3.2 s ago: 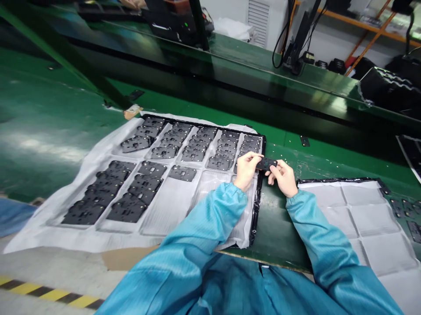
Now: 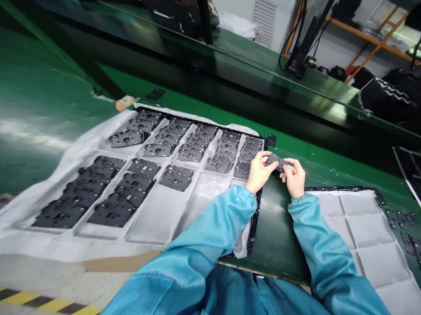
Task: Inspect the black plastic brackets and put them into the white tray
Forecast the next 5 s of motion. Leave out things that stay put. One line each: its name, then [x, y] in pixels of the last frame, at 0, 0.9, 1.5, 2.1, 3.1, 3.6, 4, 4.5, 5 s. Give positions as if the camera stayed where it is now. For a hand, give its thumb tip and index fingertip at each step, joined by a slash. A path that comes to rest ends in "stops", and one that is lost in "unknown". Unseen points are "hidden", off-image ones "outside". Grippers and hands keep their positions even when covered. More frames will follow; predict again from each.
black plastic bracket: [276, 163] [279, 170] [279, 170] [275, 170] [271, 174] [271, 172] [268, 173] [265, 170] [266, 168]
left hand: [278, 163]/[273, 155] [284, 172]/[282, 168] [284, 172]/[281, 169] [278, 173]/[273, 170] [277, 177]/[272, 176] [267, 165]/[269, 164] [265, 165]/[268, 165] [260, 165]/[264, 163] [262, 165]/[262, 162]
right hand: [284, 166]/[283, 163] [288, 167]/[284, 169] [289, 168]/[284, 169] [290, 170]/[286, 166] [279, 170]/[276, 170] [278, 170]/[277, 170] [276, 173]/[273, 176] [316, 159]/[308, 171] [330, 162]/[326, 177]

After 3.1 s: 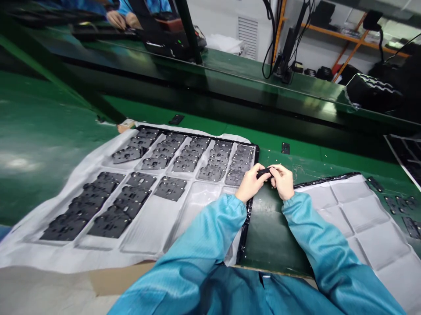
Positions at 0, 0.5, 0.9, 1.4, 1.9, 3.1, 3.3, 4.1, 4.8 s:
left hand: [270, 175]/[266, 174] [259, 165]/[262, 164] [257, 165]/[261, 165] [253, 166]/[257, 163] [255, 165]/[255, 163] [254, 162]/[254, 163] [253, 162]/[252, 163] [254, 164]/[255, 164] [257, 163]/[258, 158]
right hand: [272, 168]/[269, 169] [271, 168]/[270, 169] [269, 171]/[267, 174] [301, 153]/[296, 165] [311, 153]/[309, 167] [264, 172]/[265, 170] [262, 174]/[263, 172] [261, 174]/[262, 173] [268, 171]/[269, 170]

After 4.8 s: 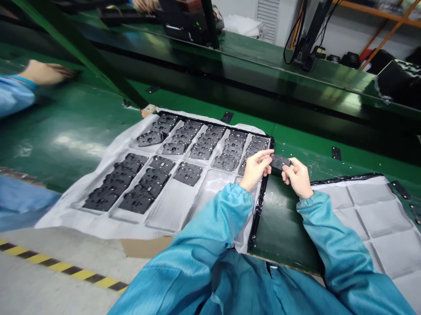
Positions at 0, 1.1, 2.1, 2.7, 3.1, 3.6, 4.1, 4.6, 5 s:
black plastic bracket: [280, 163] [272, 171] [182, 186] stops
black plastic bracket: [227, 116] [227, 116] [227, 116] [278, 114] [295, 163] [290, 162] stops
left hand: [273, 157]/[273, 152] [269, 162]/[274, 163] [197, 157]/[194, 145] [272, 123]/[269, 119] [293, 165]/[287, 166] [293, 166]/[290, 167] stops
right hand: [283, 166]/[284, 165] [280, 168]/[278, 171] [274, 172]/[272, 174] [273, 171]/[270, 171] [302, 156]/[295, 156] [300, 157]/[297, 165] stops

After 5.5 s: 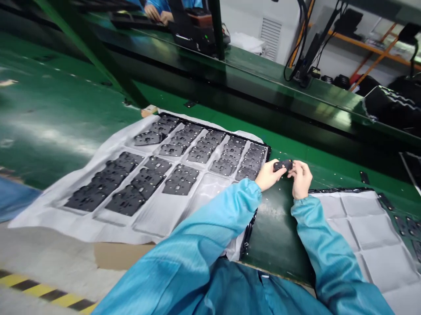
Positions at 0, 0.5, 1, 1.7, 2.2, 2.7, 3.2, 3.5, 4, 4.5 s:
left hand: [288, 169]/[282, 170] [289, 173]/[282, 174] [289, 173]/[287, 170] [278, 163]/[281, 164] stops
right hand: [296, 165]/[295, 163] [298, 165]/[291, 165] [294, 165]/[292, 166] [287, 170]/[285, 172] [285, 171]/[284, 171] [287, 169]/[285, 173] stops

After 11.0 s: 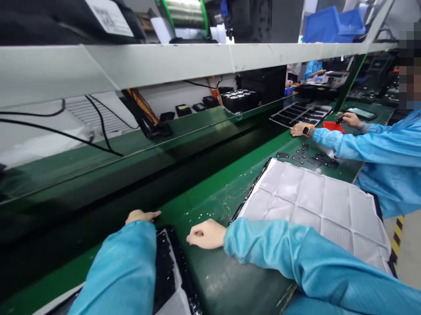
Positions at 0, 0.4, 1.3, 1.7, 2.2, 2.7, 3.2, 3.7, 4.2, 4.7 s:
black plastic bracket: hidden [174, 202] [186, 226] [190, 224] [193, 221] [188, 224] [191, 224] [187, 224] [187, 226] [189, 220]
right hand: [187, 241]/[193, 244] [201, 209]/[198, 212] [198, 214]/[201, 212] [199, 211]/[203, 212] [203, 209]/[204, 212] [198, 212]/[201, 213] [199, 211]/[200, 211] [196, 213]/[202, 215] [195, 217]/[201, 218] [197, 211]/[205, 212]

